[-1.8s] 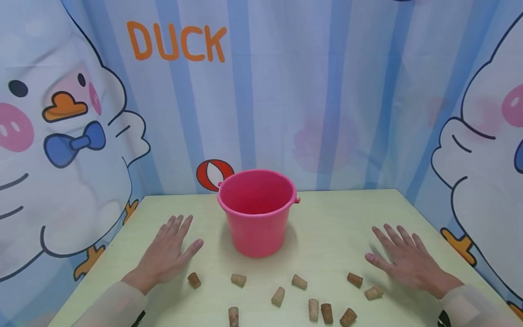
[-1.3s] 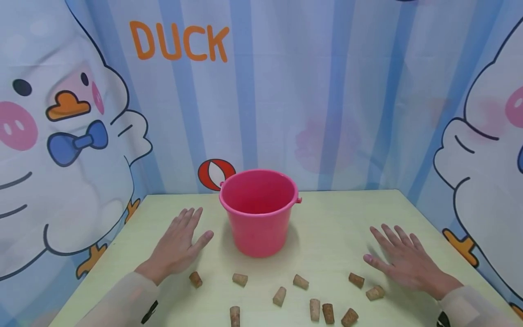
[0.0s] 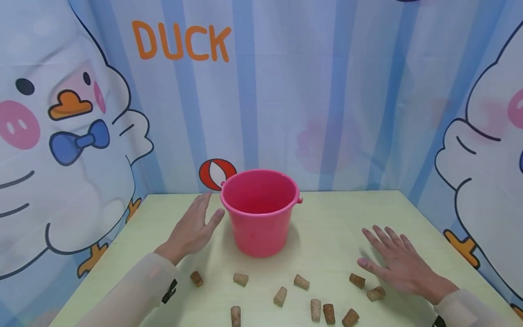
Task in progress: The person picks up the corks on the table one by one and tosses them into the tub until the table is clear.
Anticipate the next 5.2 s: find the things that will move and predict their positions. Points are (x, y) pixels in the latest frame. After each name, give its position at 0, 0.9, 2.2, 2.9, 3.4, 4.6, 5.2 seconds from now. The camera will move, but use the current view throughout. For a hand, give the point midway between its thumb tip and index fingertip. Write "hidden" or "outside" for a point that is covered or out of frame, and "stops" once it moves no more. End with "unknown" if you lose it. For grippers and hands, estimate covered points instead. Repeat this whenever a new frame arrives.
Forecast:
pink plastic bucket: (260, 213) (260, 213) (260, 213) (261, 212) (267, 214) (282, 213) (282, 214)
left hand: (222, 199) (228, 187) (232, 183) (235, 185) (243, 188) (253, 189) (253, 189)
right hand: (353, 238) (349, 242) (346, 245) (345, 245) (345, 246) (342, 242) (342, 241)

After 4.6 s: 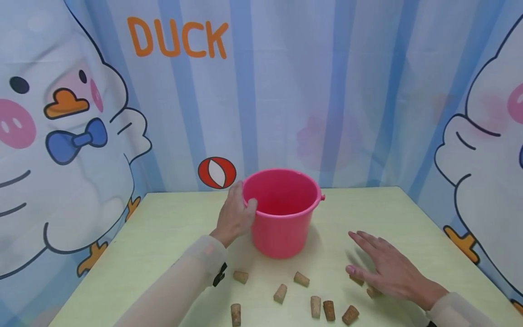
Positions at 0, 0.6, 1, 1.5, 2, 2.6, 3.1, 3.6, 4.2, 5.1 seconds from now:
brown cork: (357, 278) (357, 278) (357, 278) (357, 278) (357, 278) (357, 276) (356, 275) (354, 269) (350, 258) (339, 239)
right hand: (341, 242) (341, 241) (341, 244) (342, 257) (345, 268) (346, 273) (345, 270) (343, 265) (339, 254) (329, 236)

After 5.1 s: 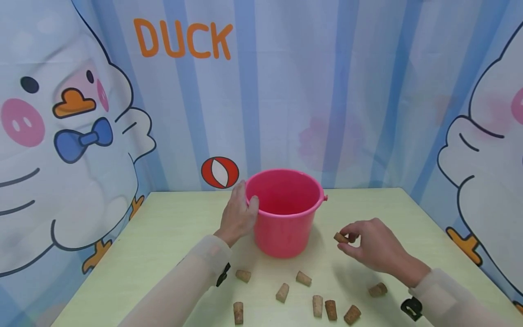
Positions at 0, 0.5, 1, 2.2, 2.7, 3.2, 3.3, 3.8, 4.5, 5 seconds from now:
brown cork: (342, 239) (337, 230) (332, 221) (326, 207) (319, 202) (310, 197) (308, 196) (300, 194) hidden hidden
right hand: (331, 236) (327, 229) (323, 222) (316, 208) (311, 204) (302, 199) (301, 198) (294, 198) stops

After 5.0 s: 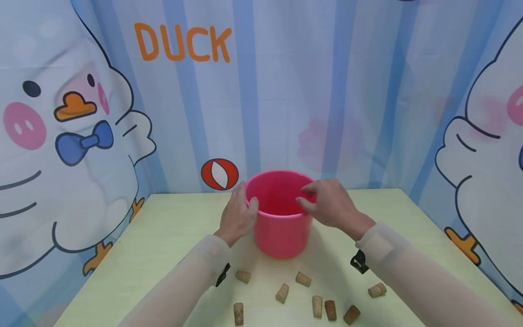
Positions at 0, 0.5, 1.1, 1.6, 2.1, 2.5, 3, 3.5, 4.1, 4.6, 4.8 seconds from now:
right hand: (295, 195) (300, 196) (306, 202) (311, 211) (314, 220) (318, 225) (322, 232) (327, 238) (332, 244) (339, 252) (341, 256)

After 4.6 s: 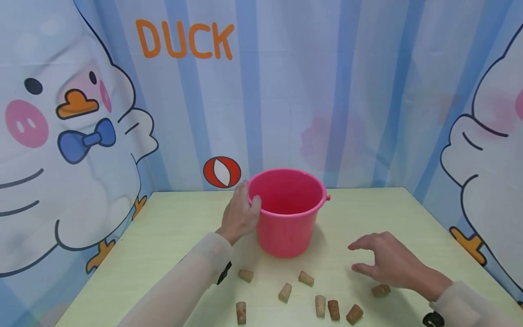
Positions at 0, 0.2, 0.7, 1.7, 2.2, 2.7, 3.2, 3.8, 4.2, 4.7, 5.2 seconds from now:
light tan cork: (381, 291) (381, 291) (381, 291) (381, 291) (379, 289) (376, 288) (368, 281) (357, 263) (350, 258) (343, 250) (337, 240)
right hand: (342, 252) (344, 255) (350, 264) (363, 278) (367, 281) (366, 282) (359, 276) (349, 263) (343, 257) (335, 248) (329, 239)

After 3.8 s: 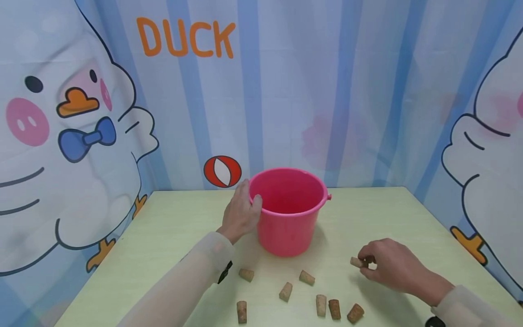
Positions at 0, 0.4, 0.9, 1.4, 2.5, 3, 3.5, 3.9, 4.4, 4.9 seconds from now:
light tan cork: (358, 263) (352, 258) (344, 249) (339, 240) (329, 219) (326, 209) (317, 202) (312, 196) (305, 193) (302, 193)
right hand: (351, 262) (344, 257) (336, 247) (331, 239) (322, 220) (318, 210) (311, 205) (306, 199) (300, 198) (297, 197)

